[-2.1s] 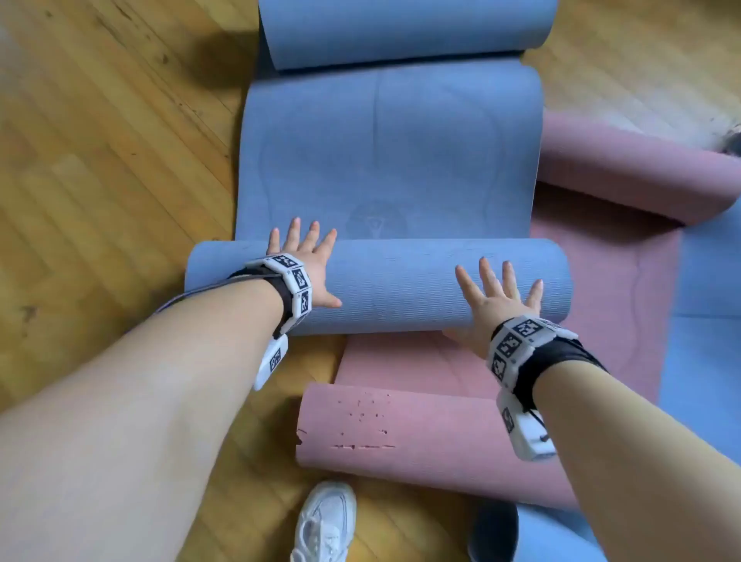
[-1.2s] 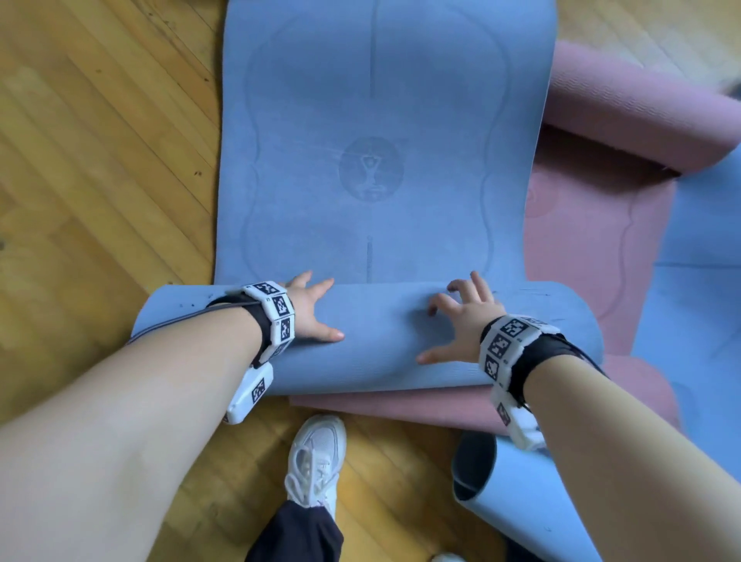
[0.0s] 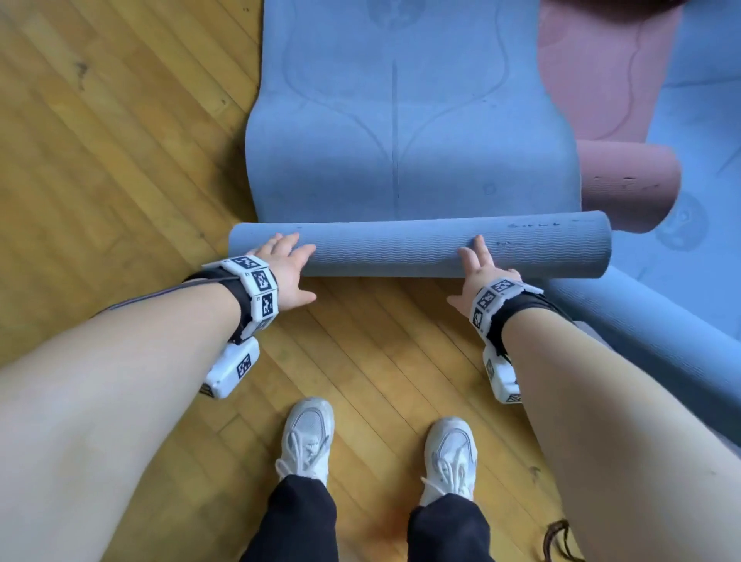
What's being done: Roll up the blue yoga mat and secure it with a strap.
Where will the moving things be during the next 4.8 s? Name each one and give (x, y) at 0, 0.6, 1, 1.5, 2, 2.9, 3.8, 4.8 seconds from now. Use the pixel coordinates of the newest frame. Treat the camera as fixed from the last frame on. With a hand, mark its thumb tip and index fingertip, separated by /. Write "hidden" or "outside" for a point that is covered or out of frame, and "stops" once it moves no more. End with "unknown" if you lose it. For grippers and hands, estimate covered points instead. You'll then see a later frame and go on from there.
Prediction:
blue yoga mat: (408, 156) (414, 195) (410, 198) (404, 233) (407, 248) (401, 249) (397, 259) (396, 254)
left hand: (315, 291)/(311, 237) (369, 295)/(367, 246) (380, 307)/(380, 266) (366, 344)/(373, 293) (361, 367)/(363, 320) (334, 334)/(357, 317) (338, 345)/(342, 329) (342, 345)/(346, 312)
right hand: (450, 294)/(460, 248) (443, 304)/(450, 274) (442, 318)/(442, 279) (441, 352)/(445, 304) (453, 368)/(448, 324) (469, 342)/(449, 320) (452, 345)/(434, 328) (445, 335)/(429, 302)

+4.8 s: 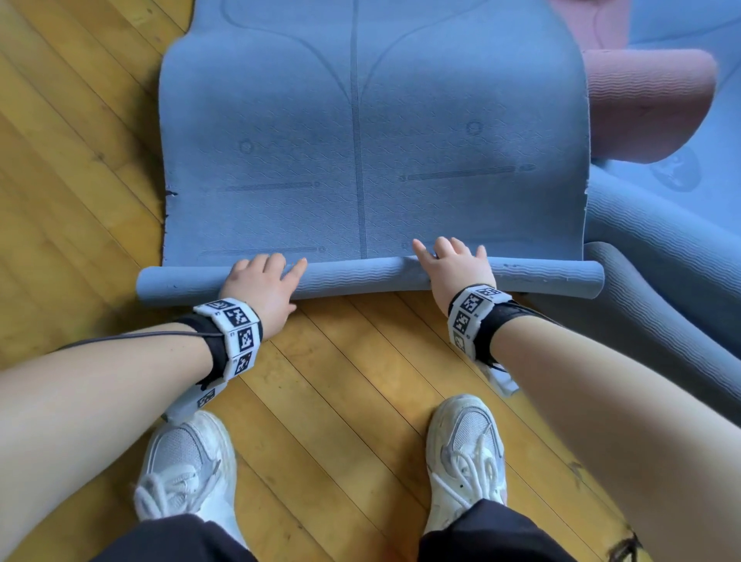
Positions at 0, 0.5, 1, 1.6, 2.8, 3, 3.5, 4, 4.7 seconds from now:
blue yoga mat: (373, 156) (374, 144) (371, 146) (357, 159) (358, 164) (360, 165) (359, 156) (358, 149) (347, 164)
left hand: (299, 298)/(306, 251) (295, 288)/(308, 240) (247, 279)/(303, 242) (256, 322)/(274, 299) (266, 303)/(293, 261) (259, 291)/(297, 256) (277, 292)/(291, 245) (264, 266)/(289, 236) (275, 311)/(287, 261)
right hand: (442, 275)/(417, 234) (414, 292)/(414, 232) (449, 281)/(412, 237) (437, 326)/(391, 281) (406, 297)/(379, 248) (390, 311)/(380, 243) (379, 290)/(384, 235) (400, 284)/(389, 221) (401, 299)/(384, 253)

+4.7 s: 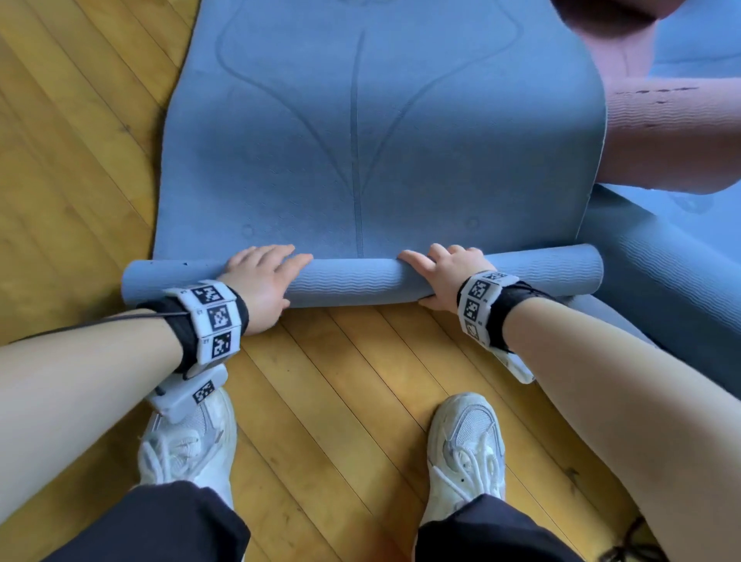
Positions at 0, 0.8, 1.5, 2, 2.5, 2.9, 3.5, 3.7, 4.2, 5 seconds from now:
blue yoga mat: (374, 156) (376, 148) (374, 136) (360, 168) (359, 165) (358, 160) (355, 148) (357, 145) (357, 128) (354, 116)
left hand: (290, 295)/(305, 248) (323, 293)/(318, 226) (288, 265)/(316, 203) (264, 328)/(295, 266) (293, 306)/(296, 250) (305, 293)/(305, 237) (314, 288)/(299, 220) (315, 279)/(304, 211) (278, 268)/(309, 202) (297, 269)/(309, 180)
right hand: (415, 295)/(402, 248) (402, 289)/(397, 213) (448, 252)/(415, 194) (430, 315)/(399, 261) (424, 308)/(398, 246) (412, 301)/(397, 230) (412, 294)/(408, 219) (411, 285)/(406, 204) (412, 270)/(396, 194) (418, 247)/(394, 176)

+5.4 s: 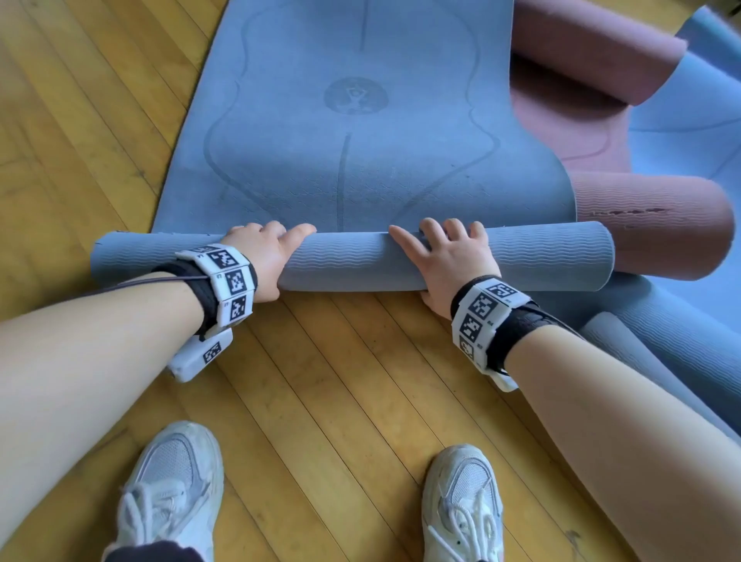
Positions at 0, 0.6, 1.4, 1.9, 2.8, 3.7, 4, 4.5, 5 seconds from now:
blue yoga mat: (357, 162) (344, 160) (341, 172) (339, 176) (337, 161) (335, 182) (336, 179) (335, 169) (333, 161)
left hand: (274, 282)/(310, 222) (239, 348)/(274, 283) (275, 323)/(277, 266) (281, 314)/(279, 232) (254, 291)/(274, 226) (294, 350)/(284, 265) (292, 329)/(291, 249) (294, 323)/(288, 227) (282, 286)/(281, 226)
right hand: (424, 286)/(393, 220) (410, 340)/(372, 279) (422, 328)/(389, 258) (420, 299)/(378, 231) (414, 294)/(380, 219) (419, 319)/(390, 245) (389, 324)/(390, 253) (378, 278)/(378, 219) (372, 283)/(377, 216)

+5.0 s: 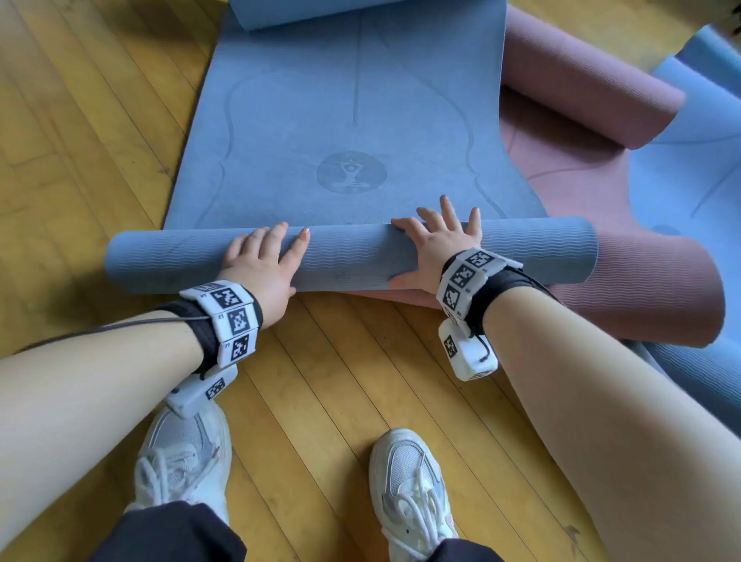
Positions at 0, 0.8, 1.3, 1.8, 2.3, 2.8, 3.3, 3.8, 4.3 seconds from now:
blue yoga mat: (354, 162) (354, 165) (358, 182) (352, 176) (350, 165) (348, 157) (351, 158) (370, 203) (366, 200)
left hand: (301, 280)/(303, 223) (291, 289)/(312, 218) (291, 343)/(322, 268) (322, 344)/(325, 254) (308, 306)/(299, 238) (298, 310)/(297, 223) (287, 287)/(310, 208) (300, 375)/(336, 290) (325, 365)/(325, 282)
right hand: (386, 279)/(392, 216) (405, 292)/(410, 217) (402, 330)/(403, 256) (401, 256)/(409, 242) (381, 284)/(399, 234) (386, 294)/(396, 220) (438, 273)/(419, 204) (438, 354)/(423, 284) (404, 312)/(418, 273)

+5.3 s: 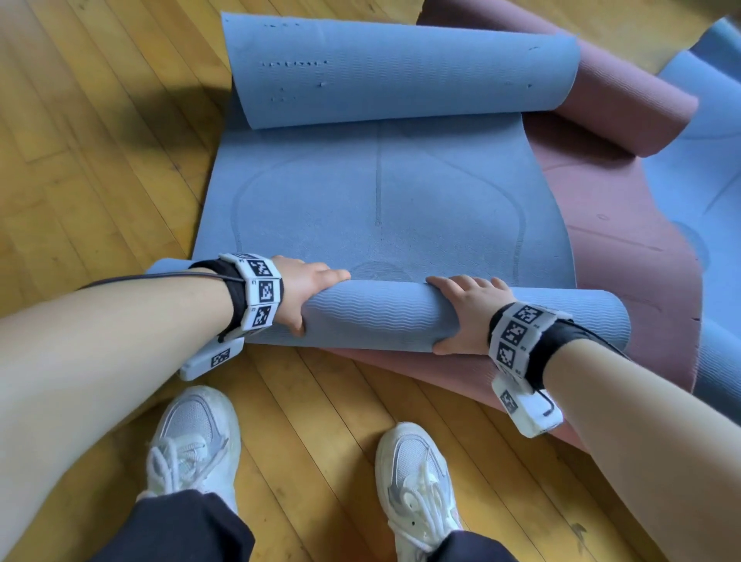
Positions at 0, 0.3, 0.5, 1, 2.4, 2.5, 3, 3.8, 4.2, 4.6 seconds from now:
blue yoga mat: (384, 197) (384, 195) (386, 192) (385, 188) (387, 170) (388, 170) (383, 185) (379, 180) (380, 176) (378, 172)
left hand: (299, 336)/(347, 276) (298, 331)/(347, 275) (307, 329)/(352, 257) (308, 296)/(327, 245) (291, 289)/(328, 224) (291, 285)/(329, 223) (301, 316)/(339, 243) (311, 284)/(320, 235) (321, 273)/(324, 220) (316, 274)/(315, 227)
right hand: (425, 345)/(425, 273) (419, 337)/(428, 270) (418, 329)/(426, 264) (420, 304)/(420, 255) (432, 317)/(418, 230) (430, 306)/(416, 226) (437, 312)/(424, 235) (410, 275)/(416, 239) (413, 261)/(414, 223) (412, 246)/(416, 224)

